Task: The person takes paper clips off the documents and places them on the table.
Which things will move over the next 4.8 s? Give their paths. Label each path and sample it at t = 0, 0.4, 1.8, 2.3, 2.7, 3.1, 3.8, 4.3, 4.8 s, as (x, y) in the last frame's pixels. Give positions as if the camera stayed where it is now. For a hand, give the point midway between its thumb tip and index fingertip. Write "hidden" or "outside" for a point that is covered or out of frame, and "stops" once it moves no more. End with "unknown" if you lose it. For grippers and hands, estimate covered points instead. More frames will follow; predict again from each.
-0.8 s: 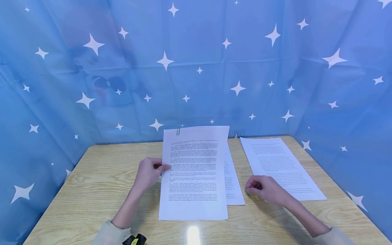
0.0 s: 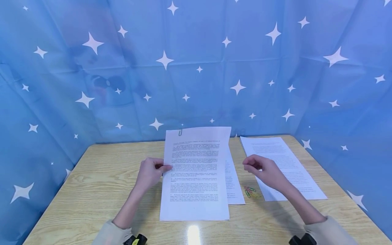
green paper clip: (180, 133) (182, 133) (186, 137) (188, 139) (188, 142) (193, 138) (213, 143) (227, 154) (239, 174)
right hand: (249, 167) (241, 155) (202, 137) (195, 139) (196, 141) (200, 138) (219, 142) (232, 151) (243, 169)

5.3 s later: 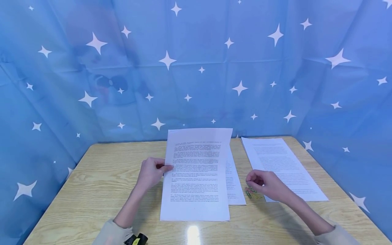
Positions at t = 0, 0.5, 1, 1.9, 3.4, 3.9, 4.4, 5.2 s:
green paper clip: (248, 189) (251, 196) (255, 201) stops
stack of printed white pages: (197, 174) (197, 174) (197, 174) (197, 174) (194, 165) (180, 161) (158, 159) (142, 165)
left hand: (176, 167) (176, 167) (176, 167) (176, 167) (173, 162) (159, 155) (138, 152) (123, 155)
right hand: (252, 184) (255, 193) (257, 198) (256, 173) (229, 159) (214, 162) (193, 159) (174, 164)

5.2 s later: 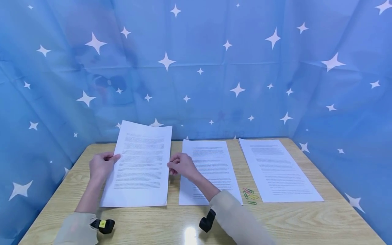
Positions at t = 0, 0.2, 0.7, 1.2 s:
stack of printed white pages: (140, 165) (138, 169) (134, 175) (133, 175)
left hand: (121, 155) (120, 157) (116, 163) (114, 166)
right hand: (173, 164) (170, 167) (167, 172) (167, 172)

